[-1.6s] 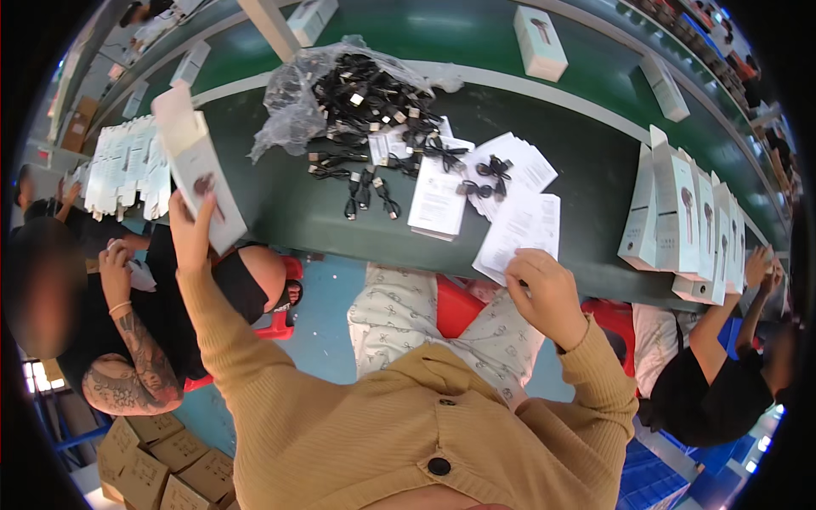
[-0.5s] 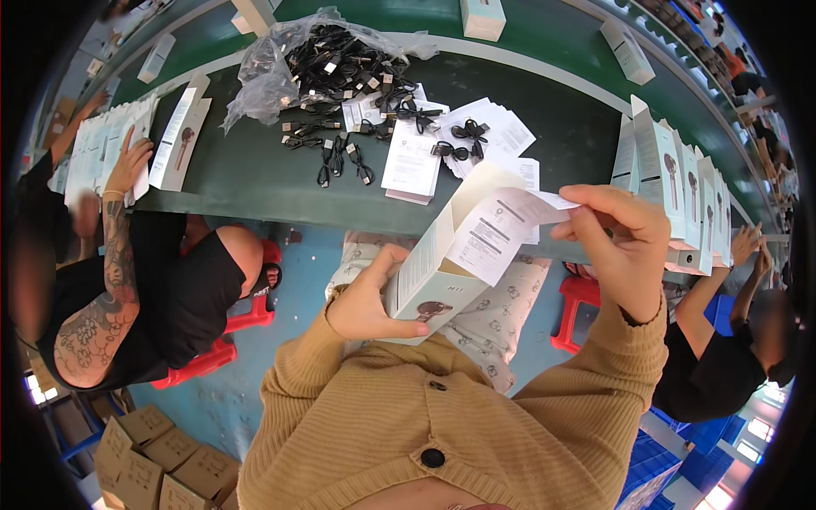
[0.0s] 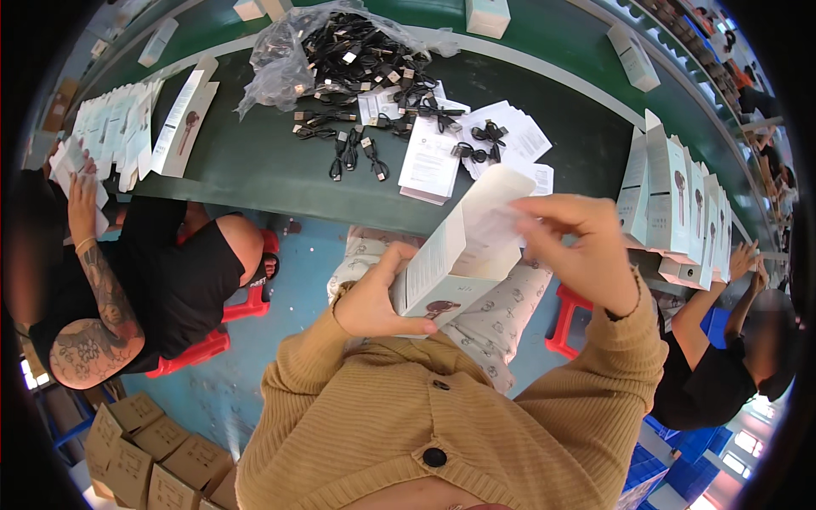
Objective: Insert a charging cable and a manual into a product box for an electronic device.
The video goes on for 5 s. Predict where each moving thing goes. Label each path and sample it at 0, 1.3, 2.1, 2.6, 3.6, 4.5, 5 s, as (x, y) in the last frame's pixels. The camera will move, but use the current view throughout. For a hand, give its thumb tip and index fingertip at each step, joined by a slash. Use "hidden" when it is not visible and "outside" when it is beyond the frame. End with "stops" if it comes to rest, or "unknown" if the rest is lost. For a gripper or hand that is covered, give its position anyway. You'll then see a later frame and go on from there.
white product box: (456, 258) (436, 281) (632, 185) (625, 187) stops
white product box: hidden hidden hidden (177, 105) (432, 251) (410, 247) (420, 270)
white paper manual: hidden (500, 210) (500, 210) (506, 207) (548, 237) hidden hidden
black coiled USB cable: (374, 158) (413, 282) hidden hidden hidden hidden hidden
black coiled USB cable: hidden hidden hidden hidden (446, 113) (444, 109) (441, 208)
left hand: (434, 330)/(425, 260) (429, 316)/(404, 260) (348, 221)/(324, 164) (203, 131)/(170, 116) (407, 327)/(397, 246) (398, 325)/(383, 258) (402, 316)/(383, 252)
right hand: (527, 230)/(518, 206) (502, 335)/(517, 275) (610, 208)/(619, 199) (493, 254)/(499, 229) (594, 240)/(588, 226) (452, 114)/(456, 104) (497, 238)/(500, 214)

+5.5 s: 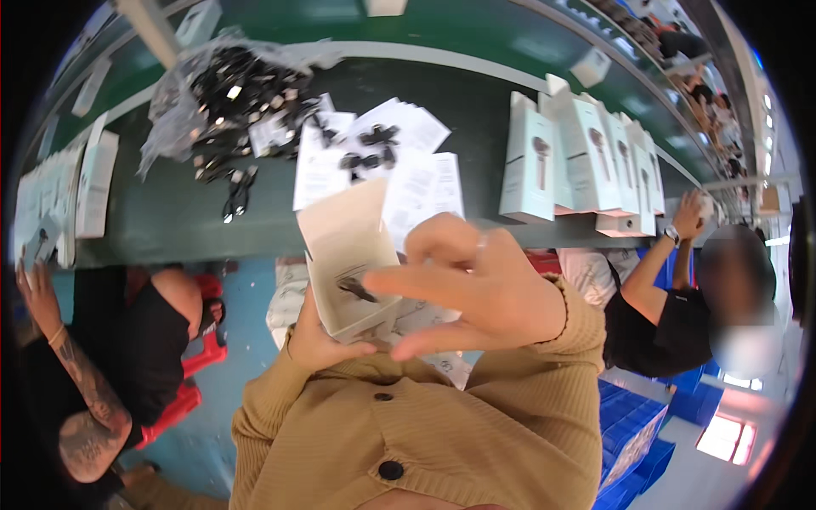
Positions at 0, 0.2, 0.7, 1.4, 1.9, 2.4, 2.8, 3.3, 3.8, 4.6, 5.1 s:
white product box: (351, 265) (424, 212) (563, 152) stops
white product box: hidden hidden (103, 167) (110, 182) (201, 255) (338, 292) (353, 297) (329, 301) (272, 294) (409, 226) (636, 146)
white paper manual: hidden hidden (410, 204) (407, 199) (477, 203) (416, 250) (393, 262) (305, 269) hidden hidden hidden
left hand: (373, 349)/(349, 269) (435, 291)/(410, 219) (275, 235)/(239, 166) (111, 204)/(89, 201) (177, 333)/(210, 270) (274, 318)/(317, 296) (292, 313)/(333, 295) (331, 372)/(330, 290) (295, 350)/(265, 299) (413, 337)/(391, 234) (257, 250)/(227, 189)
right hand: (406, 351)/(396, 287) (425, 346)/(456, 250) (553, 197)/(579, 166) (430, 229)/(427, 214) (560, 207)/(562, 186) (502, 224)/(492, 208) (459, 222)/(444, 212) (345, 264)/(328, 244) (276, 168)/(275, 166) (406, 346)/(429, 273) (649, 182)/(659, 166)

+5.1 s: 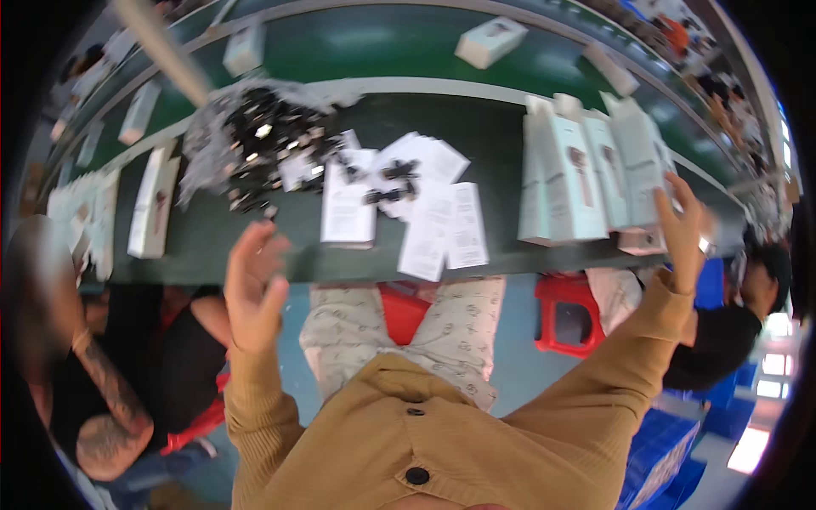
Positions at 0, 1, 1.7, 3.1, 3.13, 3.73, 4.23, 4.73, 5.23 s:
white product box: (154, 201) (155, 263) (356, 305) (362, 292) (358, 295) (291, 326) (359, 326) (619, 175) (576, 179)
white paper manual: (427, 232) (477, 199) (458, 236) (364, 249) (375, 253) hidden hidden hidden hidden
black coiled USB cable: (262, 232) (262, 232) (262, 232) (262, 232) (262, 232) (269, 227) (376, 312) hidden hidden
left hand: (284, 280)/(256, 225) (181, 318)/(173, 290) (347, 362)/(326, 294) (355, 360)/(335, 304) (351, 362)/(330, 307) (327, 382)/(277, 344) (360, 365)/(322, 310) (563, 305)/(547, 180) (576, 172)/(567, 166)
right hand: (660, 191)/(669, 172) (521, 210)/(517, 198) (504, 191)/(502, 177) (415, 235)/(398, 210) (413, 220)/(399, 193) (293, 211)/(281, 208) (363, 362)/(320, 345) (596, 250)/(637, 193) (630, 246)/(652, 226)

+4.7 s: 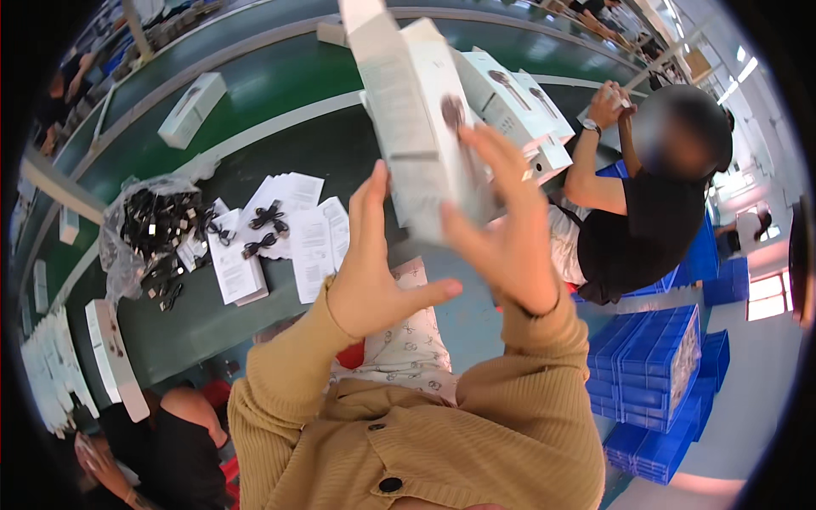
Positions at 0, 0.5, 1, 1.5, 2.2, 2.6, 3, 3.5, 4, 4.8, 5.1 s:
white product box: (421, 127) (422, 149) (449, 135) (459, 126) stops
white product box: (111, 351) (111, 351) (111, 351) (111, 351) (115, 346) (126, 413) (275, 369) (283, 347) (299, 332) (238, 369) (230, 371)
white paper manual: (312, 255) hidden hidden hidden (295, 274) (323, 257) (282, 370) (262, 387) (295, 282) (206, 388) hidden
left hand: (444, 275)/(373, 167) (421, 142)/(420, 140) (461, 136)/(423, 135) (367, 227)/(345, 170) (120, 361)/(99, 359) (144, 401)/(117, 392) (223, 351)/(240, 330) (273, 380)/(233, 334) (325, 395)/(274, 320) (285, 406)/(237, 363) (273, 401)/(236, 365)
right hand: (446, 209)/(463, 133) (501, 186)/(513, 155) (528, 244)/(530, 230) (404, 287)/(397, 268) (341, 297)/(329, 275) (348, 242)/(351, 235) (343, 296)/(305, 303) (316, 347)/(302, 345) (384, 230)/(366, 218) (238, 228)/(241, 210) (220, 224)/(216, 208)

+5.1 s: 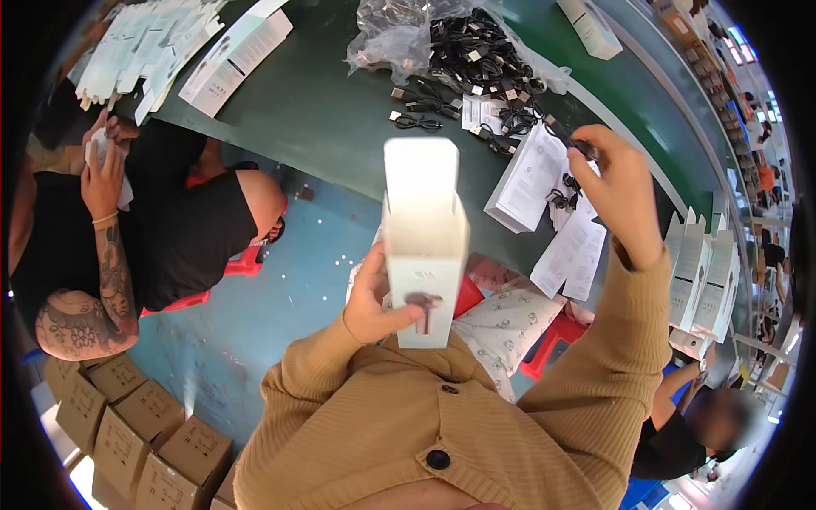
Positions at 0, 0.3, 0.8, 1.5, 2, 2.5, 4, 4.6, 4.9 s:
white product box: (425, 255) (459, 272) (483, 331) (652, 260) (662, 275) stops
white product box: hidden hidden hidden hidden hidden (237, 52) (442, 278) (439, 266) (469, 294)
black coiled USB cable: (576, 145) (554, 310) (517, 331) hidden hidden hidden hidden hidden hidden
left hand: (424, 314)/(408, 242) (436, 330)/(426, 255) (465, 361)/(475, 288) (553, 322)/(551, 220) (257, 73)/(216, 38) (238, 96)/(213, 56) (418, 350)/(441, 271) (415, 331)/(415, 255) (441, 347)/(456, 270)
right hand: (575, 159)/(579, 142) (575, 321)/(580, 289) (512, 375)/(531, 349) (617, 301)/(650, 282) (541, 248)/(563, 220) (561, 209)/(563, 199) (563, 173)/(566, 155) (557, 215)/(567, 189) (524, 360)/(549, 325)

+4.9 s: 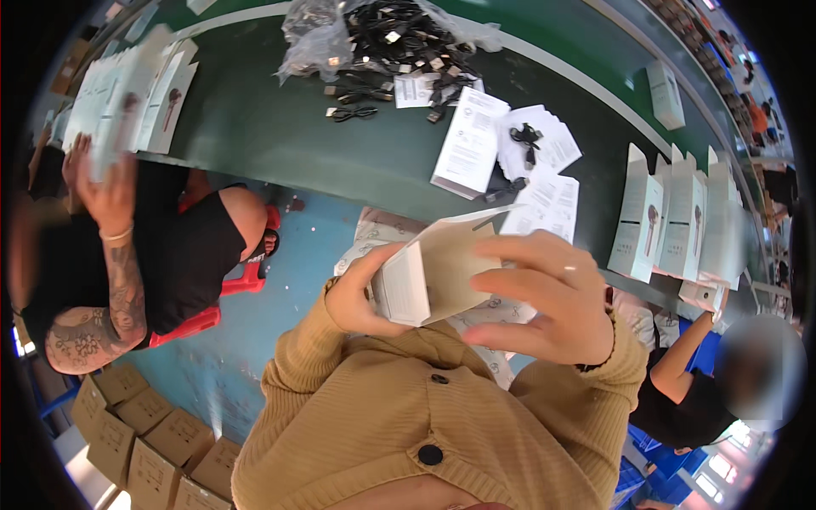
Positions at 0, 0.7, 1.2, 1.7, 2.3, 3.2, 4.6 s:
white product box: (433, 270) (661, 216) (667, 211) stops
white product box: hidden hidden (189, 92) (188, 104) (315, 200) (351, 189) (395, 214)
white paper manual: (469, 140) (469, 140) (469, 140) (462, 136) (465, 147) hidden (619, 169)
left hand: (409, 327)/(411, 247) (517, 290)/(516, 192) (239, 135)/(202, 105) (200, 123)/(171, 103) (331, 269)/(299, 196) (406, 278)/(438, 225) (362, 277)/(377, 199)
right hand: (469, 326)/(484, 282) (646, 260)/(673, 243) (630, 258)/(632, 242) (459, 190)/(467, 159) (475, 170)/(477, 169) (457, 134)/(460, 121) (653, 208)/(655, 194)

